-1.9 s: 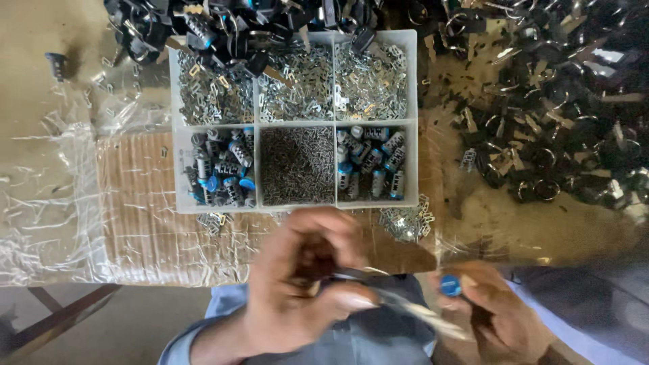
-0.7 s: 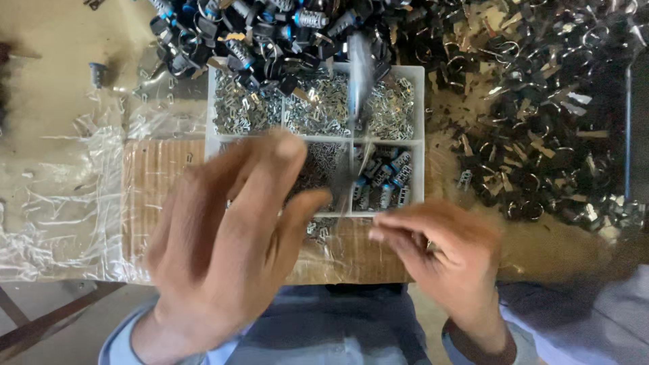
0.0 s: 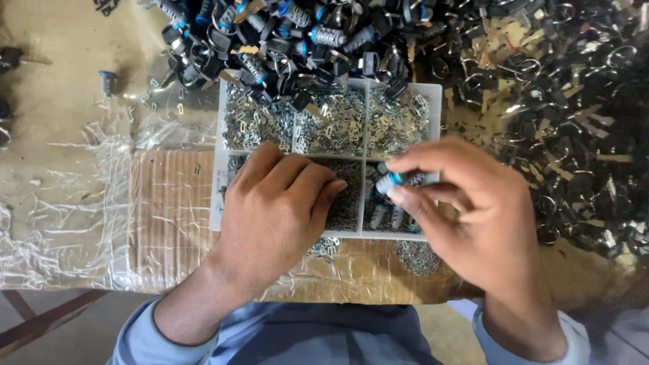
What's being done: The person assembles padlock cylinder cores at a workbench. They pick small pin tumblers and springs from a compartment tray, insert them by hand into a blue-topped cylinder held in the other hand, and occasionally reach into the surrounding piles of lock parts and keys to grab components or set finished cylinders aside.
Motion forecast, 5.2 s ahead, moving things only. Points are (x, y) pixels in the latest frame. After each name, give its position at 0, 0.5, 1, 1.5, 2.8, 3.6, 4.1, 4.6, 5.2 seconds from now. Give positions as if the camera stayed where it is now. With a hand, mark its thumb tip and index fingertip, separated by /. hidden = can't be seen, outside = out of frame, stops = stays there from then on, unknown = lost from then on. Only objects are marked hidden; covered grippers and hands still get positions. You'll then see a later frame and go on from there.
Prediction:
blue-topped lock cylinder: (388, 182) (362, 176) (361, 182) (364, 182) (358, 202) (360, 198) (359, 197) (365, 186) (363, 197)
left hand: (334, 184)/(324, 184) (343, 197)/(335, 191) (341, 201)/(332, 193) (338, 200)/(337, 188) (342, 197)/(318, 187) (334, 205)/(322, 201) (344, 204)/(328, 202) (340, 196)/(331, 183) (350, 201)/(340, 192)
right hand: (393, 182)/(387, 164) (373, 182)/(366, 162) (357, 202)/(364, 159) (360, 199)/(370, 160) (358, 212)/(367, 190) (367, 208)/(369, 180) (359, 209)/(367, 180) (358, 200)/(367, 168) (362, 206)/(373, 184)

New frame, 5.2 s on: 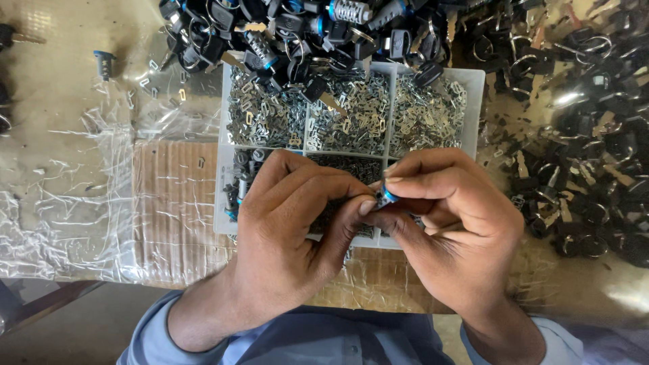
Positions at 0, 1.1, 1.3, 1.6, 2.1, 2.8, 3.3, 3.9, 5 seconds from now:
blue-topped lock cylinder: (383, 197) (394, 189) (397, 182) (438, 205) (393, 351) (453, 327) (494, 262) (436, 332) (369, 330)
pair of black-headed keys on a ring: hidden hidden hidden hidden hidden outside (477, 286) stops
left hand: (368, 203)/(357, 193) (359, 194)/(354, 178) (357, 193)/(351, 181) (352, 211)/(356, 193) (569, 140)/(563, 138) (337, 335)/(337, 333) (400, 294)/(411, 279) (319, 302)/(330, 281) (306, 320)/(308, 305)
right hand: (382, 205)/(395, 184) (385, 202)/(406, 172) (385, 203)/(409, 163) (424, 240)/(450, 196) (388, 364)/(406, 342) (443, 338)/(471, 321) (478, 276)/(512, 260) (423, 350)/(452, 318) (358, 349)/(375, 311)

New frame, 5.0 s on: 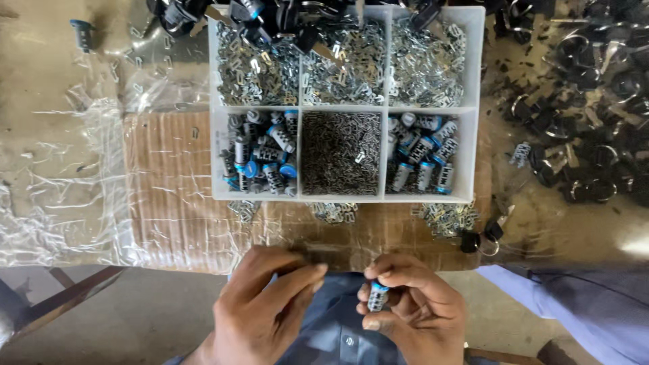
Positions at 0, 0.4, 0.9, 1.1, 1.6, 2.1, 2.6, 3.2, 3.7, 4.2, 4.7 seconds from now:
blue-topped lock cylinder: (377, 297) (401, 296) (383, 305) (372, 333) (427, 320) (426, 312) (391, 290) (392, 303) (375, 292) (362, 308) (361, 319)
left hand: (313, 291)/(314, 275) (392, 300)/(395, 292) (364, 319)/(375, 309) (382, 345)/(374, 312) (382, 276)/(388, 244) (367, 289)/(381, 266) (368, 317)/(376, 299) (336, 286)/(340, 267) (344, 313)/(357, 299) (291, 263)/(267, 226) (280, 253)/(257, 210)
right hand: (367, 317)/(381, 278) (391, 315)/(405, 279) (380, 326)/(385, 291) (379, 344)/(379, 320) (418, 332)/(434, 299) (412, 326)/(435, 290) (383, 317)/(394, 280) (380, 321)/(396, 282) (366, 319)/(373, 280) (355, 329)/(362, 291) (353, 338)/(362, 299)

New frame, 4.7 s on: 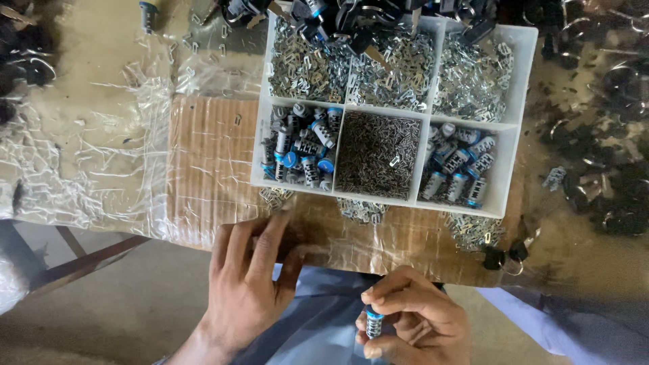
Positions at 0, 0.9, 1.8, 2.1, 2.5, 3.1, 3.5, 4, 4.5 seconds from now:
blue-topped lock cylinder: (373, 323) (378, 321) (394, 308) (395, 307) (380, 313) (385, 307) (388, 308) (394, 303) (405, 311)
left hand: (299, 248)/(285, 203) (309, 261)/(291, 212) (335, 287)/(342, 275) (371, 327)/(386, 313) (327, 276)/(320, 246) (315, 271)/(321, 262) (317, 283)/(323, 264) (364, 323)/(376, 313) (361, 279)/(365, 243)
right hand: (363, 341)/(376, 304) (365, 338)/(379, 304) (381, 328)/(399, 291) (382, 330)/(399, 295) (372, 338)/(384, 298) (373, 325)/(390, 291) (375, 324)/(394, 290) (382, 326)/(399, 289) (391, 333)/(411, 295)

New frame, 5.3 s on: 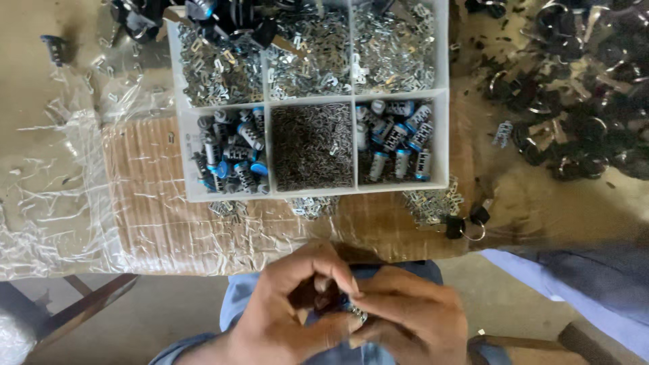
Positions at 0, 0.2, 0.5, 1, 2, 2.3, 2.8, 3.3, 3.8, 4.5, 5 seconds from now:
blue-topped lock cylinder: (356, 310) (448, 286) (504, 258) (332, 286) hidden hidden hidden hidden hidden hidden hidden
pair of black-headed keys on a ring: (469, 223) (469, 223) (473, 245) (284, 277) hidden hidden hidden hidden hidden hidden hidden
blue-topped lock cylinder: hidden hidden hidden hidden (387, 144) (342, 134) (384, 121) (373, 128) (369, 131) (361, 140) (358, 148)
left hand: (355, 321)/(356, 291) (413, 296)/(422, 265) (430, 269)/(439, 247) (319, 289)/(308, 279) (322, 143)/(320, 134) (322, 148)/(315, 134) (331, 151)/(321, 143) (327, 152)/(323, 137) (336, 153)/(332, 138) (319, 155)/(321, 134) (333, 158)/(325, 138)
right hand: (357, 319)/(362, 287) (445, 293)/(456, 268) (499, 268)/(509, 245) (338, 292)/(345, 279) (387, 148)/(381, 122) (348, 134)/(349, 113) (386, 134)/(383, 110) (385, 131)/(384, 107) (363, 153)/(374, 110) (364, 157)/(374, 118) (363, 163)/(369, 133)

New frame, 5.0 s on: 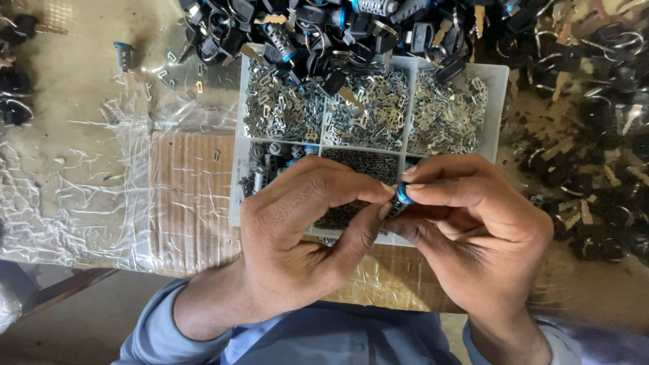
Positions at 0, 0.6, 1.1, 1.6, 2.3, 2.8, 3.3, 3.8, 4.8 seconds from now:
blue-topped lock cylinder: (401, 199) (398, 199) (394, 205) (401, 191) (406, 193) (411, 184) (406, 189) (401, 196) (413, 184)
left hand: (379, 207)/(378, 191) (382, 211)/(379, 198) (372, 218)/(372, 195) (372, 192)/(364, 186) (382, 201)/(377, 190) (379, 195)/(369, 184) (377, 197)/(376, 184) (380, 206)/(380, 191) (372, 203)/(359, 184)
right hand: (402, 213)/(415, 187) (390, 216)/(407, 200) (395, 221)/(406, 191) (396, 210)/(416, 172) (404, 206)/(422, 173) (404, 202)/(429, 164) (401, 204)/(421, 173) (402, 206)/(416, 178) (404, 203)/(422, 167)

